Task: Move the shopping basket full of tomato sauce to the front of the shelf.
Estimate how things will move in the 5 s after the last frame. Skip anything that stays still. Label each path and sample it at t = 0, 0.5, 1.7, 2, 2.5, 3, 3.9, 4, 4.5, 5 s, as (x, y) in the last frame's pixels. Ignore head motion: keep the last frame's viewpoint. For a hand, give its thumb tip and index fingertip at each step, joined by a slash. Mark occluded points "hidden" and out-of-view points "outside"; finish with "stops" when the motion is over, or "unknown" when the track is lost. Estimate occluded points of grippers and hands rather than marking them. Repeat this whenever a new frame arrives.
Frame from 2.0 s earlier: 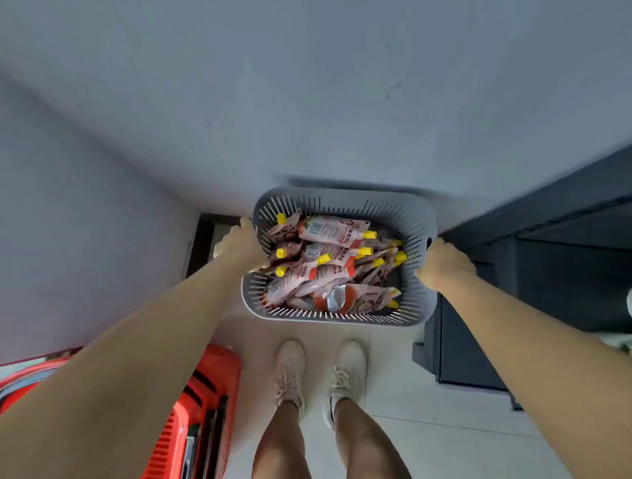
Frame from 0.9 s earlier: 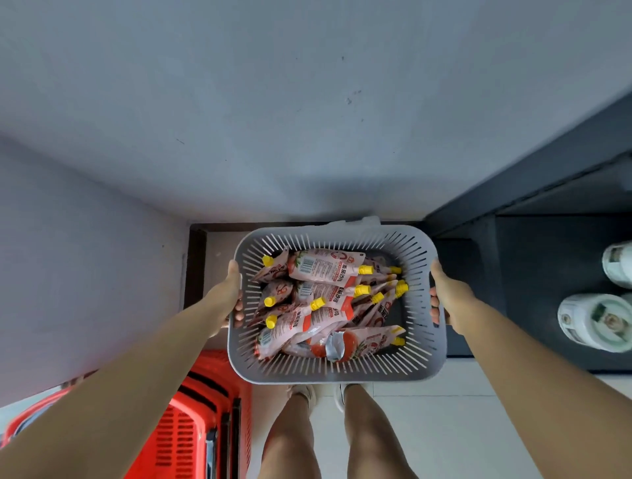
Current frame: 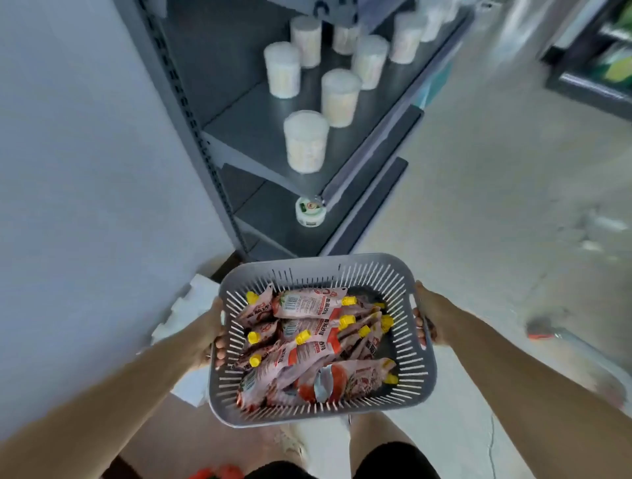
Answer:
gray plastic basket: (323, 340) (467, 302) (619, 120) outside outside outside outside outside outside outside
left hand: (221, 289)/(221, 332) (399, 214)/(409, 245) (592, 48)/(596, 55) outside outside outside outside outside outside outside
right hand: (412, 280)/(410, 312) (593, 296)/(606, 314) outside outside outside outside outside outside outside outside

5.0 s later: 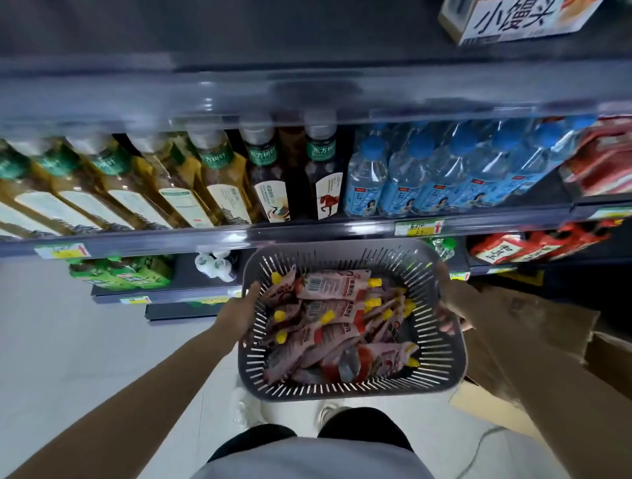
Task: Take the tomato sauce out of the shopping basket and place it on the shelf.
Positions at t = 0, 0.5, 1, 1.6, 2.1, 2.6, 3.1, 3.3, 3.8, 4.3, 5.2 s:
pink tomato sauce pouch: (334, 285) (334, 285) (331, 280) (377, 296) (355, 302) (359, 282) (310, 209) (244, 165) outside outside outside
pink tomato sauce pouch: (280, 288) (280, 288) (285, 285) (288, 284) (286, 265) (273, 259) (195, 222) (75, 198) outside outside outside
left hand: (256, 281)/(257, 315) (263, 295)/(243, 276) (272, 291)/(269, 274) (272, 286)/(279, 278) (274, 259)/(279, 251) (264, 249)/(262, 249) (41, 239)/(50, 236) outside unknown
right hand: (433, 263)/(432, 317) (383, 290)/(371, 257) (361, 293)/(354, 284) (371, 271)/(379, 276) (356, 315)/(358, 294) (349, 310)/(365, 283) (194, 294)/(223, 238) outside unknown

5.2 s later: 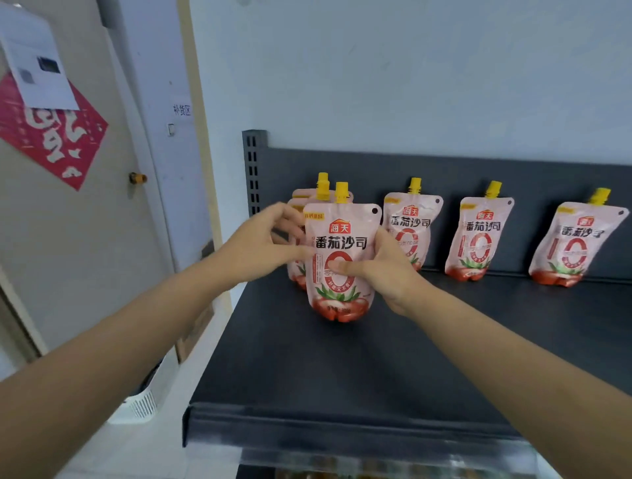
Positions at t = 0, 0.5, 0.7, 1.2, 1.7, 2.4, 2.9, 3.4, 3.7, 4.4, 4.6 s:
pink tomato sauce pouch: (341, 260) (317, 257) (320, 258) (322, 258) (323, 255) (323, 256) (319, 261) stops
pink tomato sauce pouch: (301, 245) (319, 245) (319, 245) (319, 245) (319, 245) (319, 245) hidden hidden hidden hidden hidden
left hand: (317, 252)/(307, 224) (319, 309)/(298, 228) (321, 308)/(296, 224) (320, 297)/(295, 225) (313, 289)/(291, 223) (321, 303)/(304, 244) (417, 444)/(394, 282) outside outside outside outside
right hand: (329, 269)/(341, 234) (305, 270)/(323, 235) (309, 269)/(326, 239) (315, 297)/(330, 239) (320, 297)/(331, 236) (315, 298)/(333, 253) (440, 362)/(484, 300) outside outside outside outside

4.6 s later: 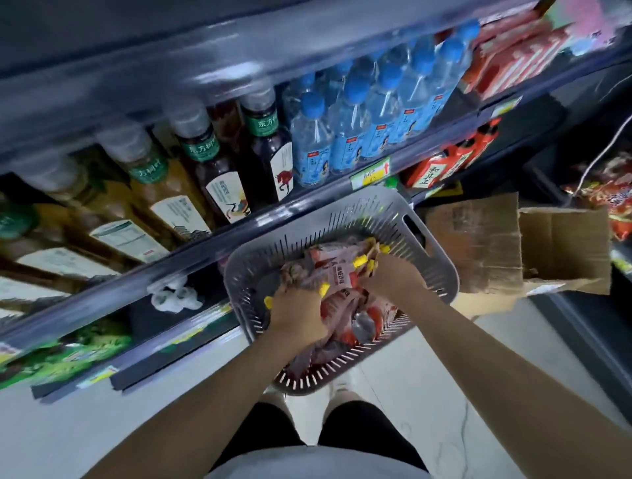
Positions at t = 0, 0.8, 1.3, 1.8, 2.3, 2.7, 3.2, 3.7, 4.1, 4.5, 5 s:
pink tomato sauce pouch: (306, 318) (307, 322) (328, 328) (328, 329) (322, 334) (323, 333) (294, 323) outside hidden hidden hidden
pink tomato sauce pouch: (341, 274) (335, 284) (377, 282) (350, 275) (358, 263) (349, 270) (346, 265) (142, 366) hidden hidden hidden
left hand: (335, 310)/(313, 307) (297, 302)/(295, 307) (310, 297)/(313, 302) (324, 327)/(320, 290) (312, 313)/(329, 279) (316, 314)/(330, 294) (259, 336)/(278, 298) outside unknown
right hand: (365, 278)/(376, 267) (357, 272)/(347, 269) (367, 248)/(374, 244) (335, 246)/(340, 243) (368, 248)/(361, 240) (340, 252)/(333, 246) (332, 222)/(330, 227) (91, 276)/(102, 283) unknown

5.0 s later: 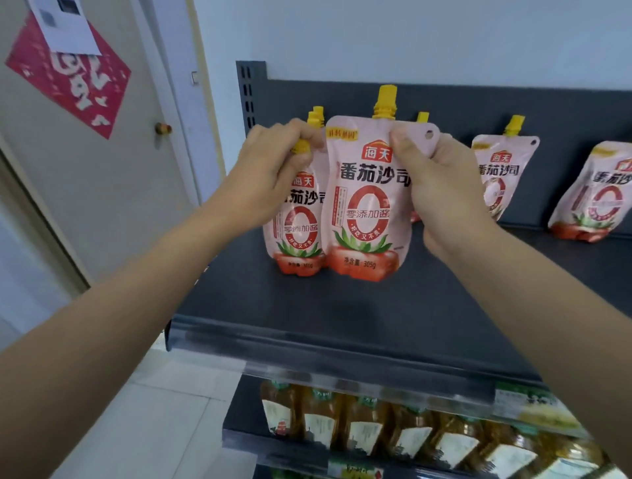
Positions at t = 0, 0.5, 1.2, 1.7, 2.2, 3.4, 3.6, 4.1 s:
pink tomato sauce pouch: (371, 198) (343, 233) (284, 240) (286, 241) (297, 241) (287, 238) stops
left hand: (306, 151)/(324, 146) (295, 224)/(322, 130) (270, 248)/(281, 212) (252, 214)/(276, 218) (256, 272)/(274, 259) unknown
right hand: (398, 130)/(385, 139) (366, 165)/(362, 171) (286, 215)/(296, 183) (301, 223)/(303, 191) (297, 297)/(303, 245) (463, 362)/(518, 310) (397, 325)/(439, 268) (339, 294)/(372, 242)

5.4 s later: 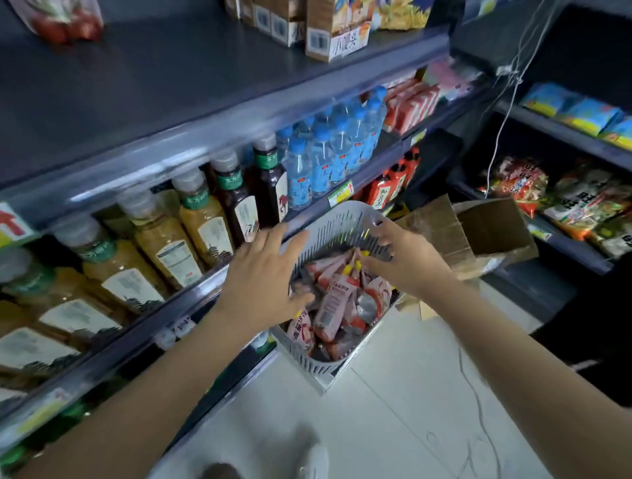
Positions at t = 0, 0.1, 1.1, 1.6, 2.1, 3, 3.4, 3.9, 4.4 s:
pink tomato sauce pouch: (334, 304) (334, 304) (341, 292) (326, 300) (317, 298) (313, 311) (316, 311) (317, 295) (287, 304)
pink tomato sauce pouch: (373, 301) (373, 301) (373, 301) (373, 301) (375, 301) (358, 292) (354, 295) (356, 288) (335, 268)
left hand: (317, 292)/(305, 228) (326, 297)/(316, 238) (355, 293)/(342, 279) (332, 277)/(328, 269) (310, 273)/(309, 288) (300, 292)/(294, 279) (308, 279)/(302, 286) (306, 283)/(302, 279) (264, 292)/(257, 283)
right hand: (360, 257)/(371, 228) (369, 260)/(377, 233) (380, 260)/(378, 265) (366, 268)/(363, 268) (387, 279)/(384, 279) (335, 273)/(338, 256) (342, 278)/(347, 264) (350, 273)/(341, 261) (327, 238)/(324, 236)

